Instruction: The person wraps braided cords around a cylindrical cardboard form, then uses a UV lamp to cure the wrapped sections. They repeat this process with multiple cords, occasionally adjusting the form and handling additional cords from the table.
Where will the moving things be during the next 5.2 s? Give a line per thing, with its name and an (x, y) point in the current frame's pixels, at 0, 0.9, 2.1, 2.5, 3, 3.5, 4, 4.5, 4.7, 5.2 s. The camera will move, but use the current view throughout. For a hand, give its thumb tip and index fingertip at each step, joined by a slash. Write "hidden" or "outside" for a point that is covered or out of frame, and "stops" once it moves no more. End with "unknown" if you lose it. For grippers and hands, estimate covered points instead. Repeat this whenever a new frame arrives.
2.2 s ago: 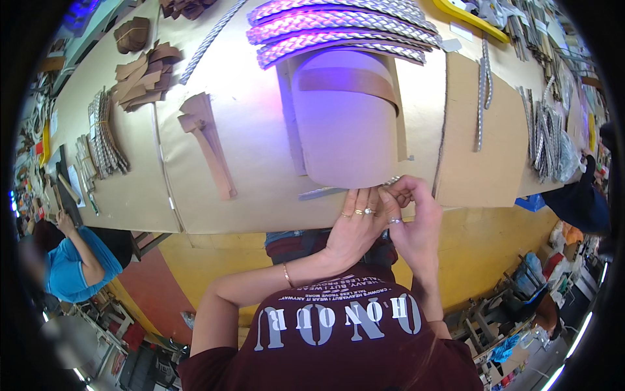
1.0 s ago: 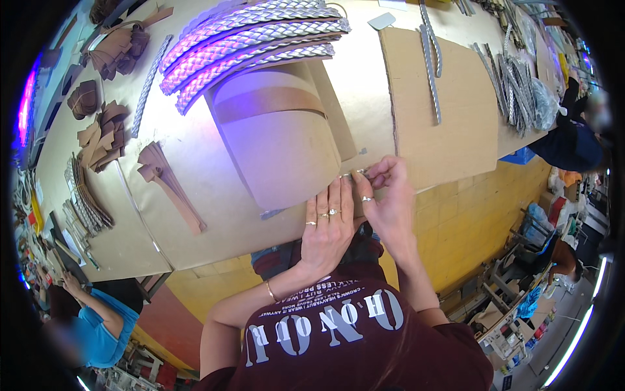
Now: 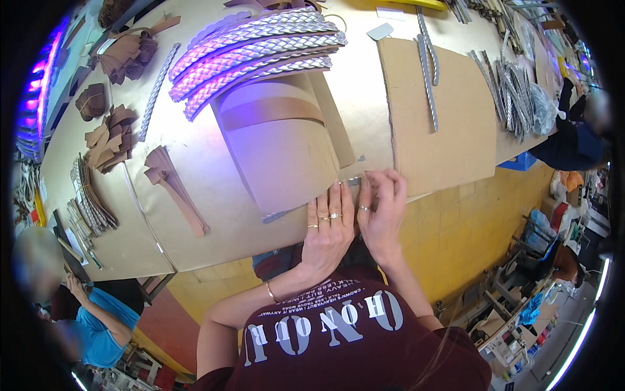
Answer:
silver braided strip: (311, 200) (321, 189) (289, 138) (245, 88) (280, 104) (282, 110) (280, 111) (287, 113) (302, 112) (292, 118)
left hand: (347, 215)/(340, 184) (300, 241)/(269, 209) (343, 221)/(350, 205) (285, 173)/(252, 123) (327, 204)/(291, 145) (326, 207)/(285, 146) (327, 209)/(288, 147) (318, 199)/(261, 125) (320, 200)/(258, 124) (311, 199)/(253, 127)
right hand: (367, 185)/(370, 174) (383, 197)/(368, 171) (318, 173)/(287, 132) (256, 85)/(246, 55) (287, 99)/(291, 76) (284, 108)/(293, 82) (277, 109)/(298, 95) (290, 112)/(300, 91) (314, 108)/(340, 101) (313, 106)/(341, 109)

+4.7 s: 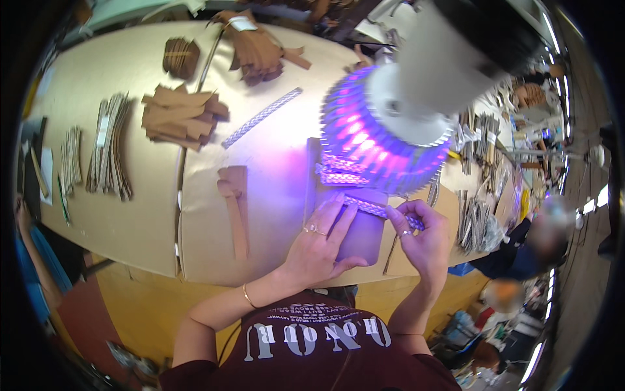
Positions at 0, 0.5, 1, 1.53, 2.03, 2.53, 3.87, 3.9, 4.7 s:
silver braided strip: (379, 210) (367, 209) (355, 208) (350, 209) (350, 211) (360, 204) (338, 209) (339, 209) (343, 208)
left hand: (366, 263)/(352, 204) (357, 261)/(344, 203) (351, 262)/(345, 204) (348, 265)/(335, 203) (345, 266)/(333, 204) (353, 254)/(346, 201) (364, 268)/(364, 228) (363, 268)/(364, 229) (364, 262)/(364, 223)
right hand: (388, 212)/(399, 213) (383, 209)/(390, 213) (372, 209)/(372, 218) (368, 204)/(356, 214) (366, 206)/(366, 210) (397, 205)/(368, 204) (371, 214)/(366, 227) (374, 215)/(367, 226) (376, 218)/(367, 222)

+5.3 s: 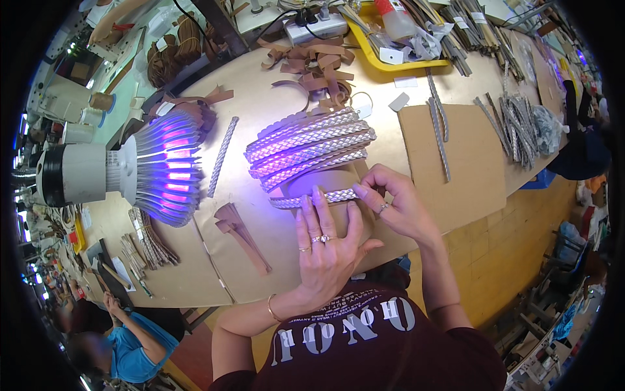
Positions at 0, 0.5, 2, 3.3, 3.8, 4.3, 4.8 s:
silver braided strip: (314, 199) (316, 199) (346, 155) hidden hidden hidden hidden
silver braided strip: (222, 156) (222, 156) (222, 156) (349, 208) (466, 144) (436, 135) (279, 224)
left hand: (378, 239)/(348, 204) (377, 239)/(348, 203) (358, 174)/(303, 119) (335, 255)/(326, 249) (338, 256)/(335, 255) (222, 234)/(213, 226) (228, 221)/(229, 219)
right hand: (357, 191)/(361, 192) (356, 195)/(362, 192) (374, 120)/(381, 121) (346, 239)/(336, 228) (455, 149)/(462, 150) (443, 148)/(444, 143) (251, 248)/(244, 241)

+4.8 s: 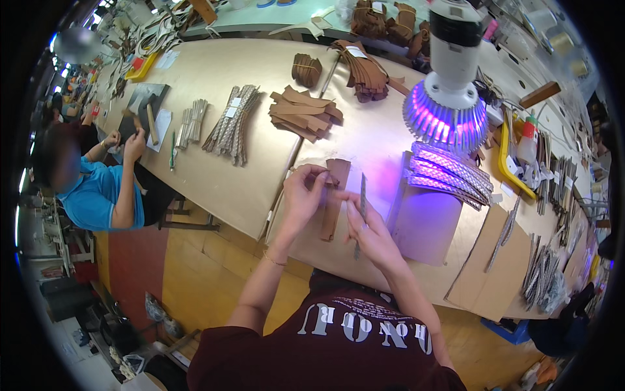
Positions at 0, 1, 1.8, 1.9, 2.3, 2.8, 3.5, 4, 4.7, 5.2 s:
silver braided strip: (361, 210) (343, 203) (489, 238) (504, 238) (488, 232) (483, 238) (480, 243) (456, 214) (443, 211) (456, 183)
brown leather strip: (330, 193) hidden (432, 254) (438, 256) (448, 230) (441, 233) (432, 228) stops
left hand: (323, 173)/(324, 172) (257, 207)/(255, 207) (419, 270)/(435, 253) (413, 270)/(429, 262) (403, 221)/(433, 209) (409, 266)/(420, 233) (414, 273)/(422, 245) (403, 246)/(403, 223) (411, 220)/(421, 213) (412, 194)/(424, 198)
right hand: (351, 208)/(339, 199) (332, 197)/(331, 185) (457, 245)/(456, 237) (478, 247)/(474, 237) (489, 236)/(472, 230) (463, 241)/(464, 228) (467, 234)/(468, 230) (466, 220)/(468, 224) (472, 186)/(474, 173) (493, 190)/(509, 174)

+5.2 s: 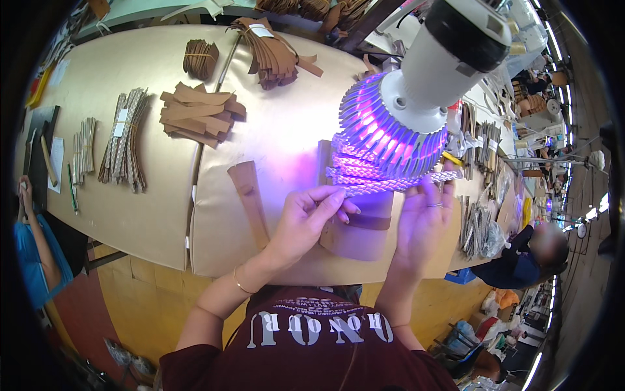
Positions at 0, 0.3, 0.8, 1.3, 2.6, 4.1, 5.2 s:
silver braided strip: (395, 184) (390, 179) (335, 203) hidden (300, 105) stops
pile of silver braided strips: (475, 230) (475, 230) (475, 230) (475, 230) (467, 226) (466, 227) (436, 218)
silver braided strip: hidden hidden hidden hidden (491, 196) (491, 196) (474, 235)
left hand: (341, 196)/(354, 195) (333, 198)/(346, 197) (304, 255)/(308, 253) (272, 186)/(264, 174) (437, 261)/(434, 247) (470, 226)/(452, 219) (429, 221)/(417, 196)
right hand: (430, 179)/(445, 159) (429, 178)/(443, 156) (347, 186)/(346, 171) (451, 203)/(451, 203) (482, 223)/(477, 230) (476, 223)/(468, 227) (467, 242)/(472, 247)

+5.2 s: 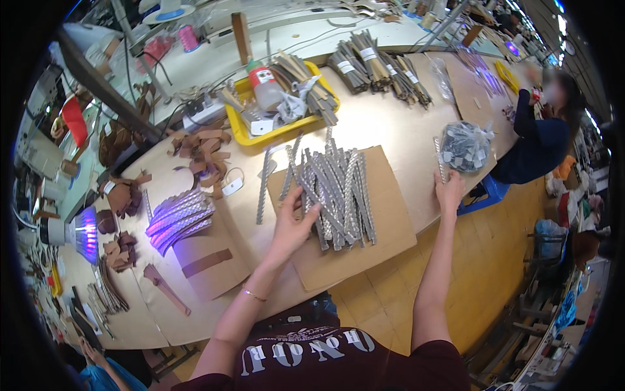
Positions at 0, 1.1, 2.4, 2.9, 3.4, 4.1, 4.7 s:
pile of silver braided strips: (334, 195) (305, 187) stops
silver braided strip: (439, 159) (324, 175) hidden hidden hidden hidden hidden
silver braided strip: hidden hidden (310, 224) (281, 259) (194, 291) (305, 300) (251, 301)
left hand: (321, 207)/(303, 188) (298, 225)/(284, 199) (302, 242)/(302, 231) (251, 264)/(244, 225) (174, 272)/(179, 243) (288, 313)/(290, 302) (280, 332)/(268, 306)
right hand: (440, 172)/(453, 171) (334, 205)/(342, 195) (318, 217)/(311, 208) (291, 266)/(271, 282) (193, 285)/(186, 298) (327, 282)/(327, 283) (290, 296)/(295, 287)

